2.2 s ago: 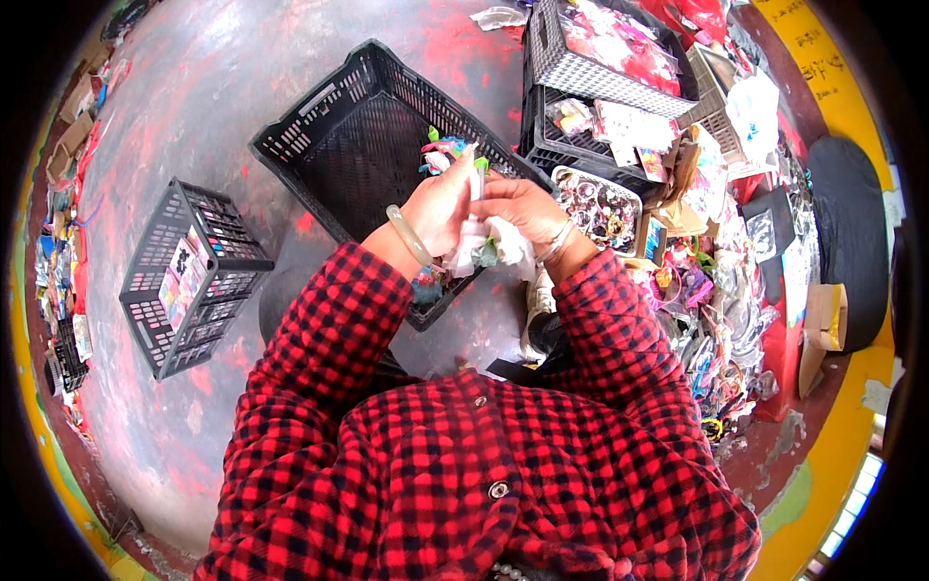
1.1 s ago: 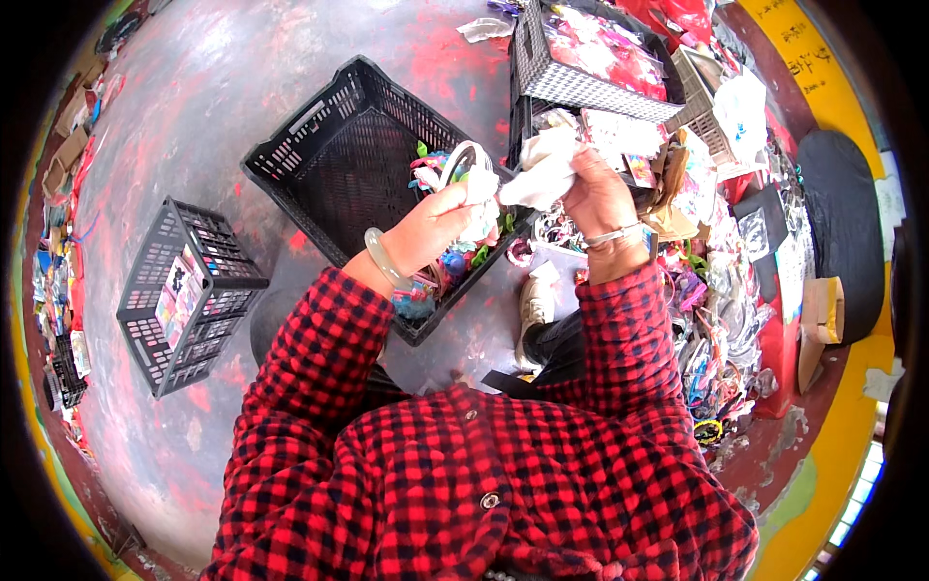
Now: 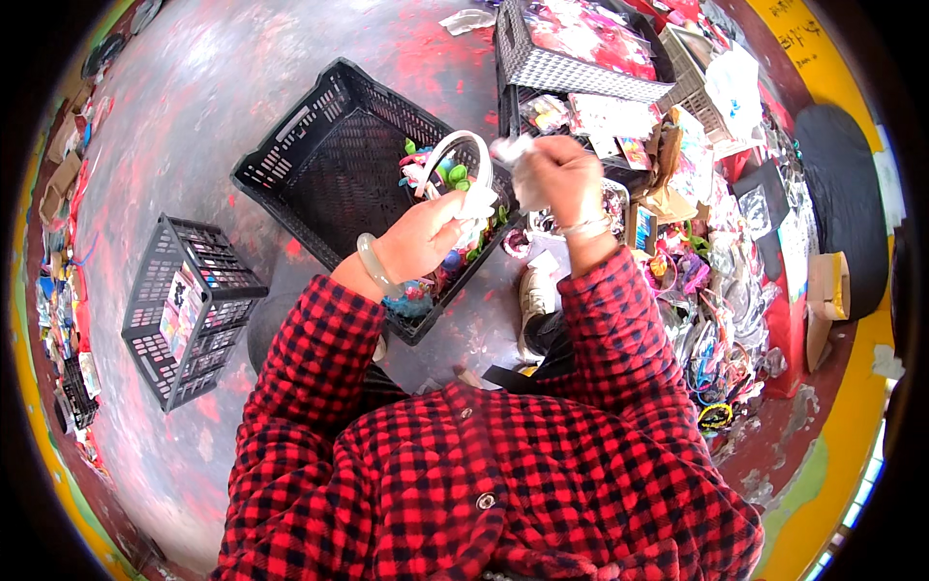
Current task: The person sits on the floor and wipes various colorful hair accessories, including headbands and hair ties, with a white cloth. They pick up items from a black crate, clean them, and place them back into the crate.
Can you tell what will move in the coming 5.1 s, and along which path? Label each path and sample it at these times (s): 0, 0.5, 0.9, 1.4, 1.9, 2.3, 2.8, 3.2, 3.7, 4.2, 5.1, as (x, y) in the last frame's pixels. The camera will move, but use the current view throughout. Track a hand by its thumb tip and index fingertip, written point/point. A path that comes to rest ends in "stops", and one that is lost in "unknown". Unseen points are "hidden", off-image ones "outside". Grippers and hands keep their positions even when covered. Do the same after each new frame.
white wiping cloth: (521, 167) (511, 165) (442, 183) (488, 150) (469, 160) (484, 222) (485, 230) (452, 194) (462, 231) (516, 189) (409, 188)
white headband bunch with mint flower: (462, 177) (461, 189) (427, 189) (439, 213) (437, 214) (437, 217) (437, 203) (438, 208) (439, 204) (433, 195) (399, 165)
left hand: (462, 224)/(482, 205) (462, 207)/(484, 205) (428, 169)/(448, 166) (417, 173)/(439, 168) (414, 172)/(436, 168) (419, 175)/(437, 173) (432, 169)/(454, 173) (437, 173)/(452, 175) (436, 172)/(456, 173) (426, 167)/(445, 159) (383, 156)/(415, 144)
right hand: (529, 156)/(527, 146) (527, 156)/(518, 141) (468, 188)/(456, 173) (506, 162)/(498, 149) (495, 171)/(481, 162) (463, 193)/(472, 180) (465, 202)/(458, 195) (461, 205)/(454, 192) (460, 204)/(452, 191) (531, 133)/(518, 132) (437, 229)/(417, 203)

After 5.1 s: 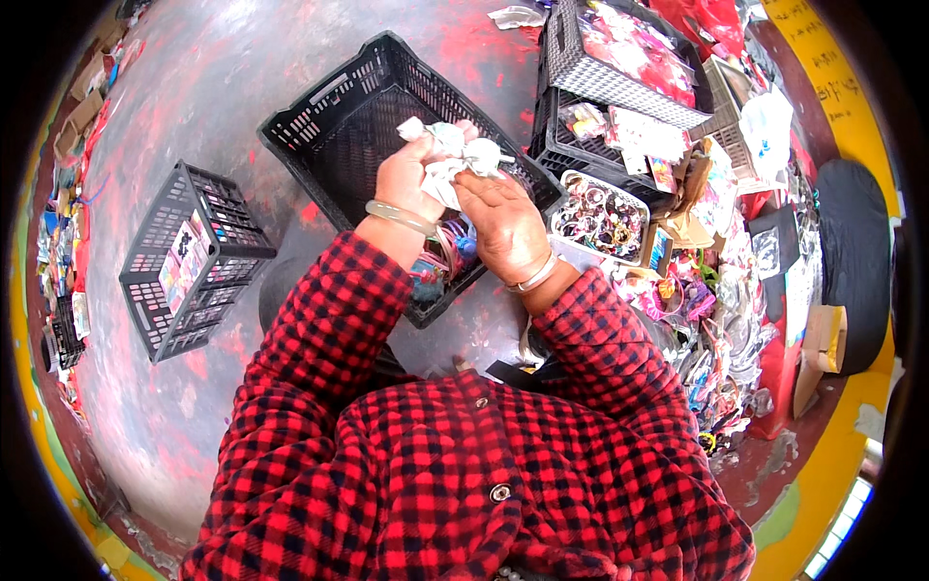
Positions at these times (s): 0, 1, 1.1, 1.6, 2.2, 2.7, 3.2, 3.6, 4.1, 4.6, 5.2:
white wiping cloth: (453, 168) (480, 177) (491, 169) (523, 159) (493, 183) (490, 205) (536, 184) (529, 195) (540, 207) (520, 205) (542, 187)
white headband bunch with mint flower: (443, 145) (423, 129) (431, 125) (472, 102) (467, 128) (482, 147) (497, 142) (507, 151) (512, 202) (496, 199) (435, 178)
left hand: (428, 133)/(462, 127) (409, 122)/(431, 112) (419, 120)/(446, 109) (456, 151)/(476, 103) (439, 128)/(466, 114) (465, 153)/(484, 150) (497, 205)/(491, 202) (503, 220)/(493, 220) (502, 251)/(489, 246) (501, 250)/(487, 246) (436, 225)/(429, 229)
right hand: (474, 215)/(459, 186) (491, 192)/(480, 179) (503, 182)/(493, 172) (534, 175)/(523, 158) (506, 195)/(491, 182) (504, 208)/(484, 194) (550, 158)/(522, 153) (528, 177)/(513, 167) (535, 176)/(518, 173) (515, 171)/(496, 171) (552, 160)/(546, 170)

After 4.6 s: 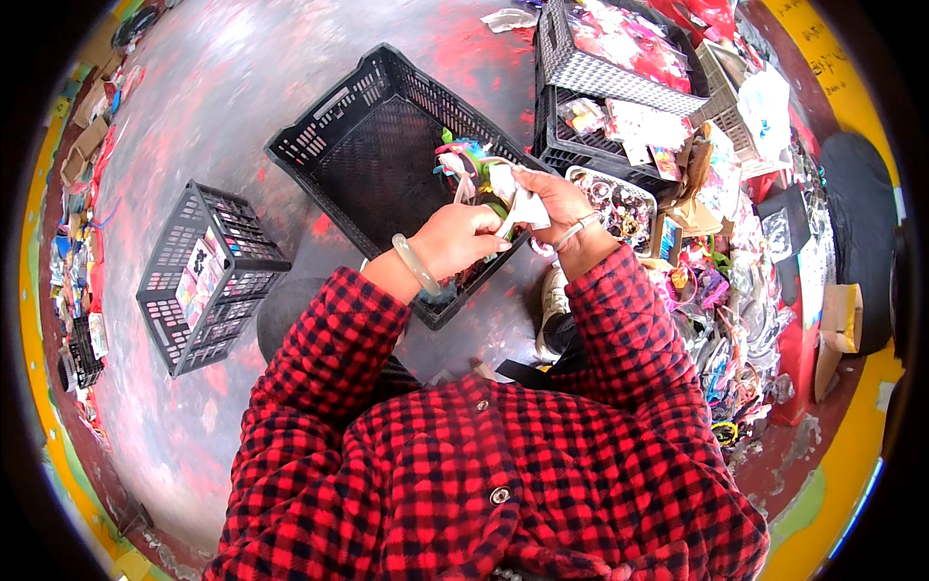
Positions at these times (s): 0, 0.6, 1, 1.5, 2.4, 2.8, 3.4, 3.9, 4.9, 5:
white wiping cloth: (521, 200) (543, 182) (565, 200) (573, 205) (565, 208) (566, 207) (564, 209) stops
white headband bunch with mint flower: (496, 196) (435, 180) (419, 190) (449, 200) stops
left hand: (505, 246)/(491, 243) (440, 226)/(433, 230) (418, 175)/(418, 177) (446, 187)/(445, 189) (450, 187)/(450, 195) (451, 185)/(452, 196) (438, 186)/(443, 194) (441, 199)/(446, 196) (445, 197)/(451, 201) (442, 197)/(448, 203)
right hand: (513, 168)/(495, 169) (549, 155)/(545, 166) (575, 170)/(555, 174) (587, 176)/(569, 185) (577, 181)/(557, 188) (577, 180)/(557, 188) (574, 177)/(556, 183) (573, 180)/(554, 188) stops

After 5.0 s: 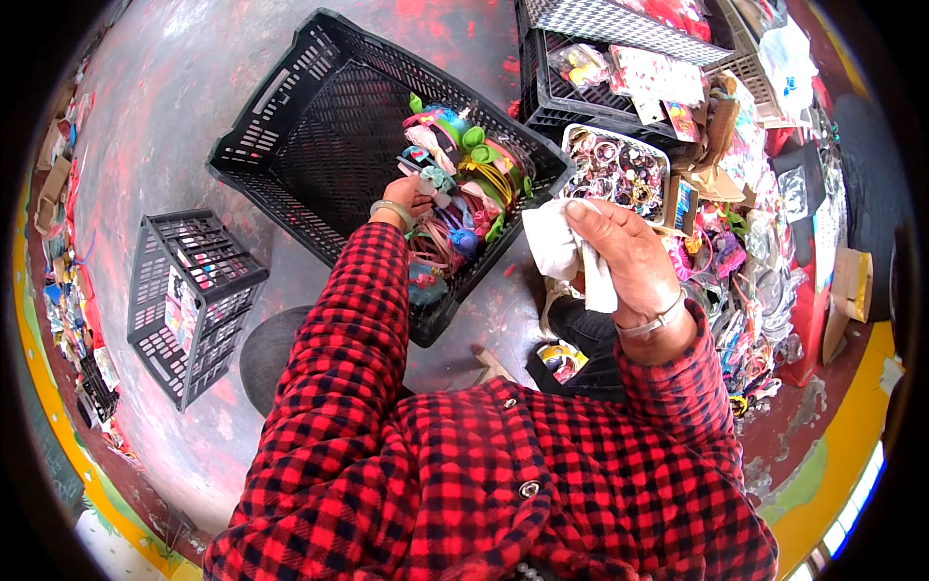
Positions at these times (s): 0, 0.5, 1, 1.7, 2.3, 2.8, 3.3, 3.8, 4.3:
left hand: (418, 175)/(426, 181) (421, 170)/(428, 171) (404, 169)/(421, 180) (418, 158)/(420, 163) (428, 172)/(429, 171) (438, 170)/(438, 175) (421, 158)/(416, 178) (423, 174)/(425, 177) (413, 187)/(409, 186)

